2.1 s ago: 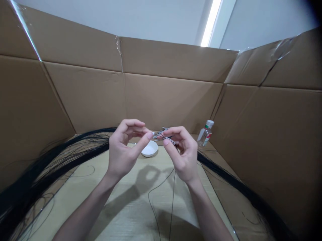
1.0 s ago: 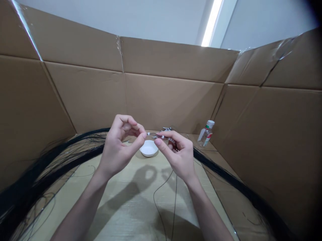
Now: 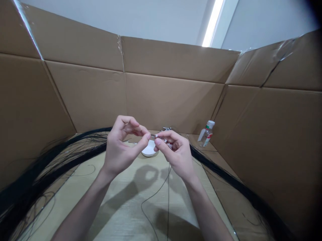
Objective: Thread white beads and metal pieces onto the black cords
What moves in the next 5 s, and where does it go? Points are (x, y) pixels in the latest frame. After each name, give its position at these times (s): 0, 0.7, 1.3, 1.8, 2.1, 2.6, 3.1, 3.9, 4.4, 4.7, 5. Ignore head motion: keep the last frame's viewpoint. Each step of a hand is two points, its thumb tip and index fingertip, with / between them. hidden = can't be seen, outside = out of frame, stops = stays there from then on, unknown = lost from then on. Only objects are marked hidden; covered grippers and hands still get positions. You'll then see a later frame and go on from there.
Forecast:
thin black cords strung with beads: (169, 146) (167, 150) (162, 153) (161, 152) (159, 152) (160, 153) (163, 152) (165, 152) (162, 151) (161, 151) (166, 151)
left hand: (149, 135)/(136, 128) (149, 137)/(139, 129) (146, 133)/(135, 125) (146, 129)/(131, 123) (145, 127)/(129, 123) (144, 129)/(132, 122) (150, 131)/(139, 122) (152, 136)/(148, 125) (148, 129)/(146, 131) (147, 127)/(144, 128) (148, 126)/(145, 128)
right hand: (155, 140)/(155, 138) (154, 140)/(153, 140) (153, 139)/(155, 143) (154, 137)/(153, 141) (152, 136)/(153, 140) (151, 137)/(146, 136) (158, 131)/(156, 135) (156, 132)/(157, 138) (153, 136)/(155, 137) (153, 136)/(155, 137) (158, 132)/(158, 134)

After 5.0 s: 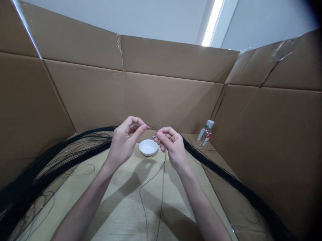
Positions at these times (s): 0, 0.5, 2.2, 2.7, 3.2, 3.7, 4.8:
thin black cords strung with beads: (166, 150) (169, 150) (171, 146) (177, 147) (183, 145) (183, 157) (181, 166)
left hand: (147, 126)/(144, 127) (145, 127)/(141, 127) (154, 133)/(150, 136) unknown
right hand: (157, 132)/(158, 134) (161, 133)/(161, 130) (162, 129)/(163, 136) (164, 130)/(165, 136) (171, 133)/(180, 136) (179, 142)/(189, 154) (171, 149)/(183, 165)

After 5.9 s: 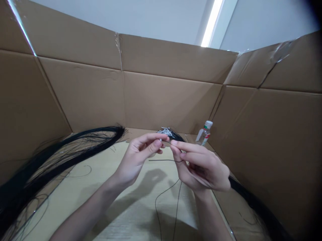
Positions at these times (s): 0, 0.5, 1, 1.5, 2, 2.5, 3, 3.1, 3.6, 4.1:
thin black cords strung with beads: (182, 163) (183, 150) (182, 151) (178, 162) (178, 164) (179, 165) (179, 165) (179, 165) (182, 158) (183, 163)
left hand: (163, 141)/(167, 137) (159, 140)/(159, 134) (158, 137)/(157, 136) (162, 138)/(161, 138) (162, 138)/(160, 138) (162, 137)/(160, 137) (162, 138)/(160, 137) (161, 137)/(159, 137) (160, 137)/(159, 137) (162, 139)/(161, 139)
right hand: (169, 149)/(176, 160) (163, 143)/(174, 146) (170, 140)/(175, 146) (172, 143)/(176, 155) (171, 145)/(176, 157) (168, 146)/(174, 157) (169, 146)/(174, 158) (168, 145)/(173, 157) (171, 139)/(175, 148) (170, 141)/(177, 152)

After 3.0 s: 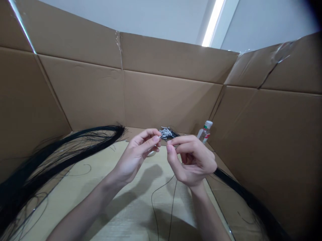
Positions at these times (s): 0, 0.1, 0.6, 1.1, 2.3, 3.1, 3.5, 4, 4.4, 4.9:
thin black cords strung with beads: (179, 165) (179, 165) (183, 158) (183, 162) (182, 164) (182, 162) (182, 162) (182, 161) (182, 156) (181, 152)
right hand: (169, 146)/(174, 157) (169, 145)/(174, 156) (171, 139)/(175, 147) (171, 141)/(178, 151) (170, 142)/(175, 155) (170, 143)/(175, 156) (170, 143)/(175, 157) (169, 144)/(173, 157) (169, 140)/(176, 151) (167, 137)/(176, 145)

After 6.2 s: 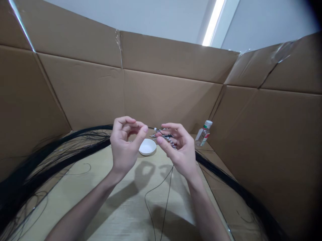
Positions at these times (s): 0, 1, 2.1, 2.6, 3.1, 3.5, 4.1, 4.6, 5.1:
thin black cords strung with beads: (172, 143) (171, 146) (171, 144) (174, 144) (179, 143) (182, 144) (182, 153) stops
left hand: (147, 127)/(134, 123) (147, 129)/(135, 125) (155, 132)/(145, 123) (152, 137)/(149, 139) unknown
right hand: (157, 139)/(162, 129) (160, 133)/(161, 138) (156, 133)/(157, 133) (165, 129)/(165, 135) (167, 129)/(168, 131) (168, 130)/(169, 130) (170, 137)/(173, 135) (169, 139)/(173, 139) (170, 140)/(173, 139)

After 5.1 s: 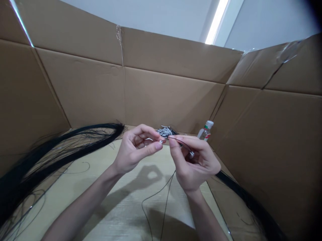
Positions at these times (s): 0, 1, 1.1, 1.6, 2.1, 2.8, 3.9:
thin black cords strung with beads: (183, 157) (180, 149) (180, 149) (180, 149) (183, 154) (183, 155) (180, 151)
small white bead: (161, 141) (161, 136) (161, 136) (159, 135) (161, 137) (162, 137) (158, 135)
left hand: (162, 145)/(158, 139) (164, 139)/(160, 137) (163, 139)/(160, 137) (160, 137)/(152, 132) (161, 137)/(150, 132) (162, 137)/(151, 133) (157, 136)/(148, 128)
right hand: (171, 140)/(175, 140) (166, 136)/(166, 136) (166, 135)/(166, 135) (161, 139)/(162, 138) (174, 138)/(170, 141) (174, 140)/(172, 145) (159, 139)/(159, 137)

